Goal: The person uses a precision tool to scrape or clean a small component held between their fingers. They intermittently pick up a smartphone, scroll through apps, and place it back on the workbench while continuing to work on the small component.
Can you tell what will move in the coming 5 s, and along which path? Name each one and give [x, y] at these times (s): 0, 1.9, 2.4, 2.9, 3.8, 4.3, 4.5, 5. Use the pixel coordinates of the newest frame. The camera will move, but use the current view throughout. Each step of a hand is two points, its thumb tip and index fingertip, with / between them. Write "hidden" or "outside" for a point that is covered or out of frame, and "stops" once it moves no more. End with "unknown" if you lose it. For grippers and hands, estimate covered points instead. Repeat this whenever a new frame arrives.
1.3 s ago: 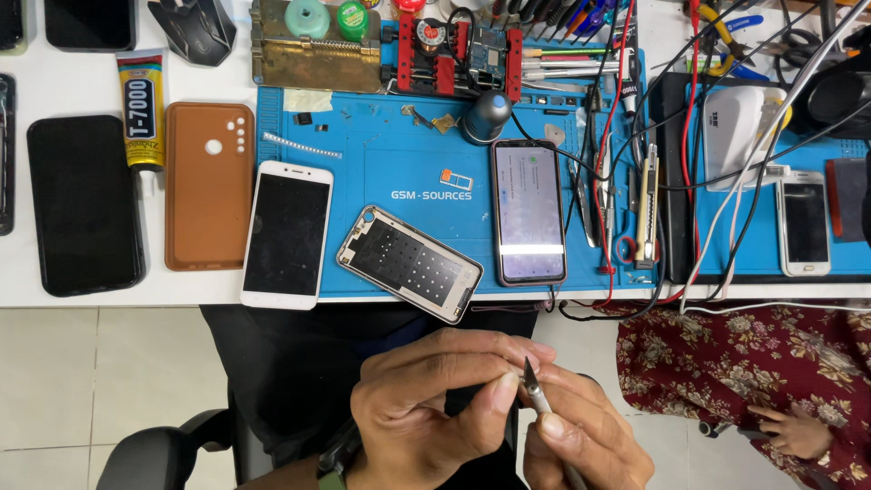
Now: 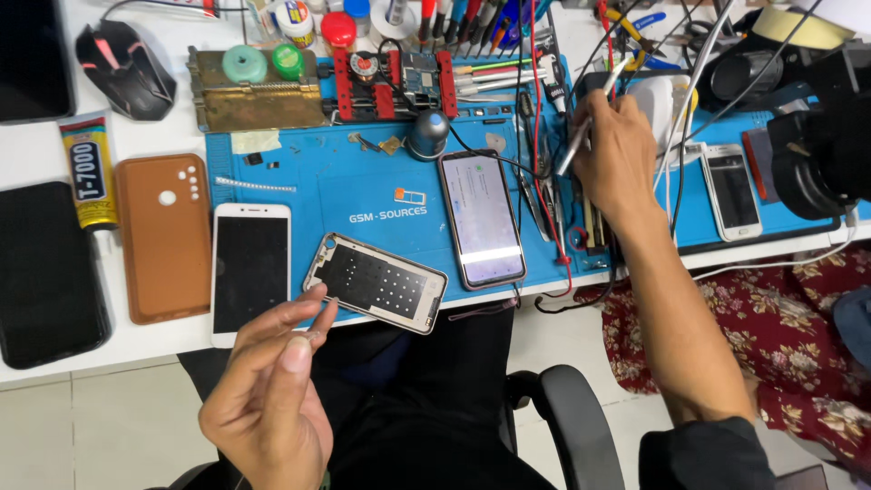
silver precision craft knife: [573, 147] hidden [837, 389] [570, 479] [592, 444] outside outside [653, 440]
tiny phone component: [302, 331] [591, 271] [589, 340] [495, 383] [517, 364] [478, 278] [572, 356] [550, 390]
left hand: [303, 351]/[315, 346] [585, 287]/[592, 275] [581, 362]/[592, 343] [483, 402]/[498, 383] [496, 378]/[515, 384] [467, 302]/[468, 306] [549, 368]/[552, 354] [536, 404]/[535, 402]

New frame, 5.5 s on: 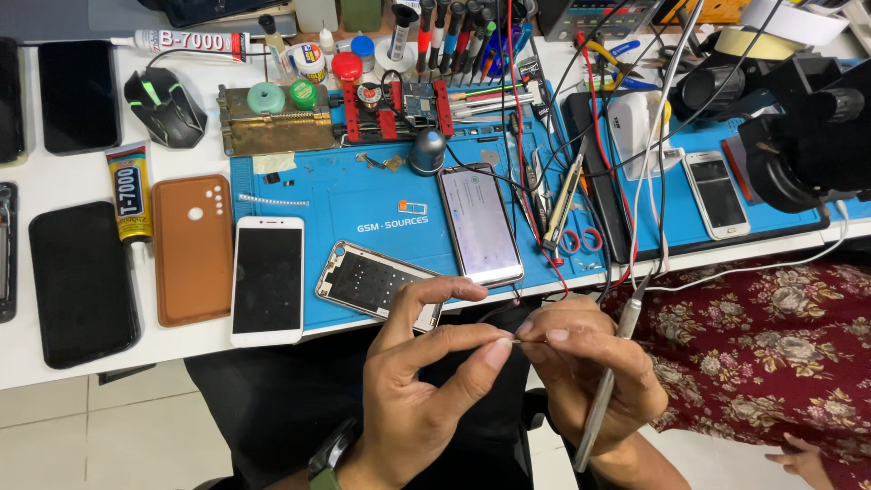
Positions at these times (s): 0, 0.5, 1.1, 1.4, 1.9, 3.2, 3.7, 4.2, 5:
silver precision craft knife: [608, 381] [611, 392] [524, 421] [524, 422] [525, 420] outside [783, 324] [607, 397] [507, 414]
tiny phone component: [517, 340] [491, 334] [478, 353] [478, 354] [481, 356] [452, 308] [484, 286] [525, 338] [446, 363]
small red and blue scissors: [578, 230] [578, 230] [578, 230] [578, 230] [578, 230] [847, 247] hidden hidden hidden
left hand: [500, 353]/[508, 345] [485, 344]/[487, 343] [471, 359]/[472, 356] [473, 363]/[476, 357] [474, 363]/[475, 361] [449, 322]/[453, 321] [483, 300]/[485, 295] [523, 344]/[527, 344] [448, 367]/[447, 362]
right hand: [535, 351]/[564, 347] [644, 425]/[619, 329] [509, 410]/[520, 386] [508, 413]/[522, 391] [507, 412]/[522, 391] [836, 254]/outside unknown

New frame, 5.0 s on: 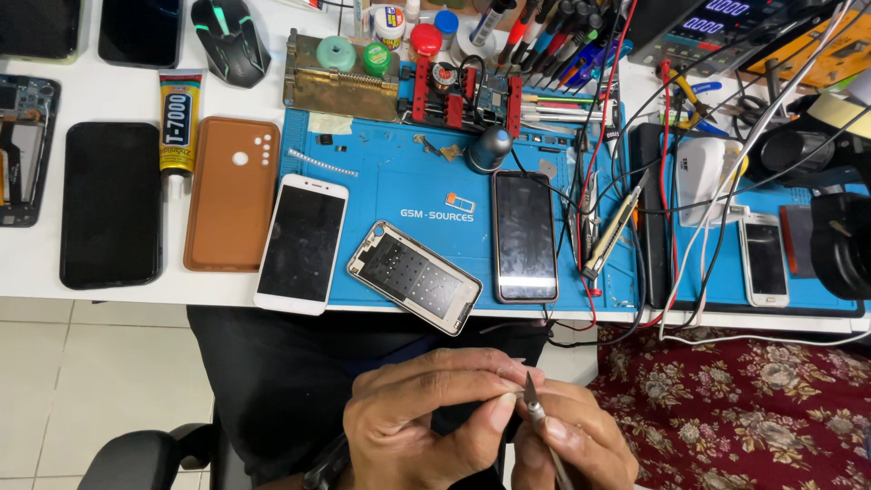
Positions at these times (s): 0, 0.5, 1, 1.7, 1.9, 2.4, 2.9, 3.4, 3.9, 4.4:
silver precision craft knife: [551, 452] [555, 451] [557, 454] [555, 448] [558, 448] [559, 447] [537, 423] [551, 314] [544, 312] [602, 312]
tiny phone component: [520, 393] [523, 394] [527, 396] [530, 384] [532, 384] [535, 383] [510, 358] [459, 294] [464, 293] [524, 277]
smartphone in pink case: [524, 235] [524, 235] [524, 235] [524, 235] [524, 235] [524, 235] [524, 235] [524, 238] [525, 236] [544, 242]
left hand: [521, 399]/[521, 393] [522, 399]/[522, 395] [527, 398]/[529, 395] [528, 388]/[531, 390] [529, 389]/[530, 390] [531, 387]/[533, 388] [507, 362]/[509, 363] [456, 308]/[461, 302] [460, 310]/[464, 307] [512, 290]/[519, 289]
right hand: [537, 446]/[553, 433] [537, 444]/[555, 431] [538, 448]/[557, 432] [535, 445]/[555, 426] [535, 439]/[559, 430] [536, 438]/[557, 429] [524, 418]/[538, 402] [533, 294]/[530, 291] [492, 298]/[540, 285] [541, 299]/[597, 295]

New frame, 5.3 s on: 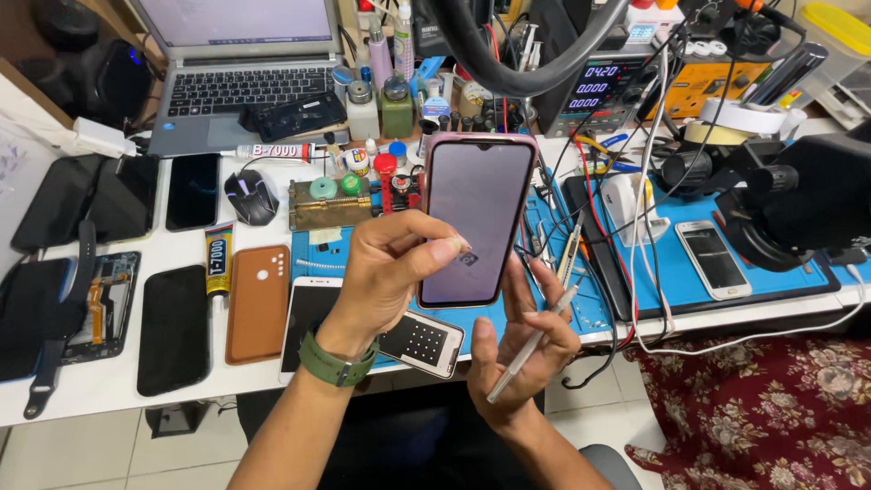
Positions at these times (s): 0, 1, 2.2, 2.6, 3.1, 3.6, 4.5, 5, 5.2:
silver precision craft knife: [533, 343] [577, 267] [547, 244] [541, 273] [554, 283] [532, 306] [485, 320] [524, 333] [524, 376]
tiny phone component: [465, 248] [489, 268] [457, 265] [451, 261] [434, 254] [428, 244] [441, 259] [456, 259] [462, 266]
smartphone in pink case: [474, 220] [489, 235] [468, 255] [474, 259] [455, 250] [453, 243] [465, 252] [469, 260] [480, 271]
left hand: [454, 254]/[458, 251] [479, 278]/[481, 275] [448, 272]/[453, 266] [446, 270]/[454, 270] [424, 264]/[430, 262] [418, 254]/[425, 254] [431, 266]/[439, 267] [448, 265]/[454, 268] [455, 274]/[459, 278]
right hand: [487, 333]/[527, 326] [554, 198]/[530, 172] [494, 247]/[506, 196] [503, 254]/[510, 212] [505, 301]/[508, 233] [485, 338]/[491, 303] [448, 330]/[454, 302] [471, 339]/[530, 286] [505, 356]/[508, 345]

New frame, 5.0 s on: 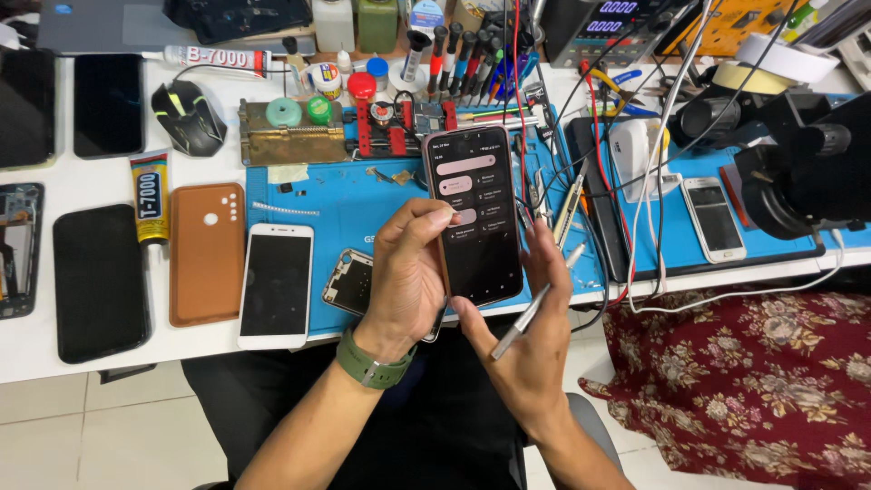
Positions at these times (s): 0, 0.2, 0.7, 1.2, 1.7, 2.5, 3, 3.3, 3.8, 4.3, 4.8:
silver precision craft knife: [532, 308] [526, 353] [533, 331] [524, 322] [516, 311] [529, 298] [526, 311] [532, 285] [497, 394] [493, 402] [503, 402]
tiny phone component: [455, 214] [460, 221] [462, 223] [461, 230] [456, 224] [386, 268] [410, 302] [422, 311] [435, 336] [436, 341] [442, 343]
smartphone in pink case: [474, 218] [484, 232] [483, 233] [484, 239] [480, 232] [498, 231] [484, 260] [491, 238] [481, 235] stops
left hand: [445, 221]/[451, 224] [451, 231]/[455, 236] [451, 232]/[456, 239] [453, 237]/[456, 246] [446, 230]/[449, 242] [385, 286]/[388, 279] [407, 321]/[409, 306] [421, 330]/[424, 314] [431, 350]/[433, 337] [436, 353]/[435, 342] [444, 354]/[441, 345]
right hand: [469, 310]/[544, 252] [505, 329]/[510, 317] [464, 328]/[534, 286] [456, 319]/[525, 282] [450, 311]/[510, 291] [471, 292]/[523, 288] [479, 322]/[521, 300] [495, 295]/[530, 273] [494, 410]/[492, 374] [481, 409]/[481, 379] [494, 408]/[488, 379]

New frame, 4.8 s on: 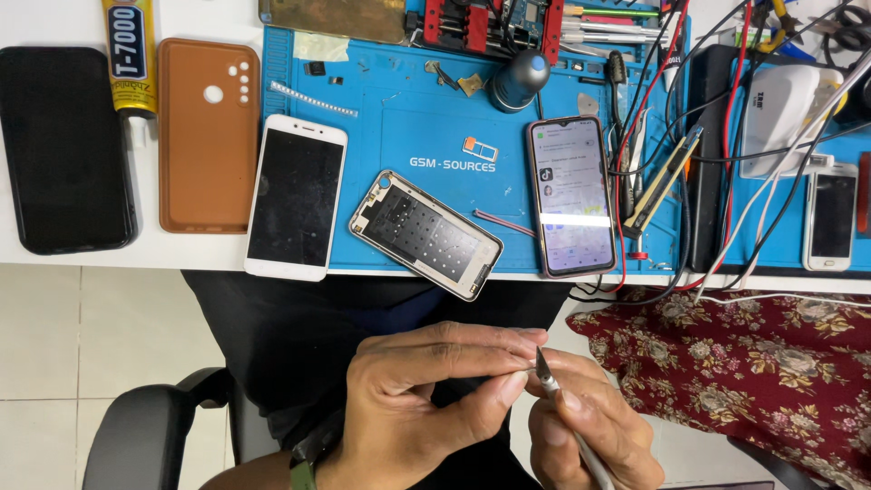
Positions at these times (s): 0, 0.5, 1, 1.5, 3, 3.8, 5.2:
silver precision craft knife: [577, 436] [578, 443] [574, 449] [578, 454] stops
tiny phone component: [531, 369] [540, 383] [545, 392] [555, 397] [561, 404] [568, 410] [567, 407]
left hand: [529, 383]/[532, 375] [542, 394]/[545, 387] [544, 397]/[544, 396] [553, 403]/[553, 403] [559, 411]/[561, 412] [562, 411]/[564, 415] [566, 408]/[570, 412]
right hand: [559, 433]/[564, 405] [570, 449]/[573, 420] [566, 455]/[577, 434] [568, 459]/[582, 437] [567, 463]/[582, 443] [554, 456]/[584, 442] [558, 452]/[585, 444]

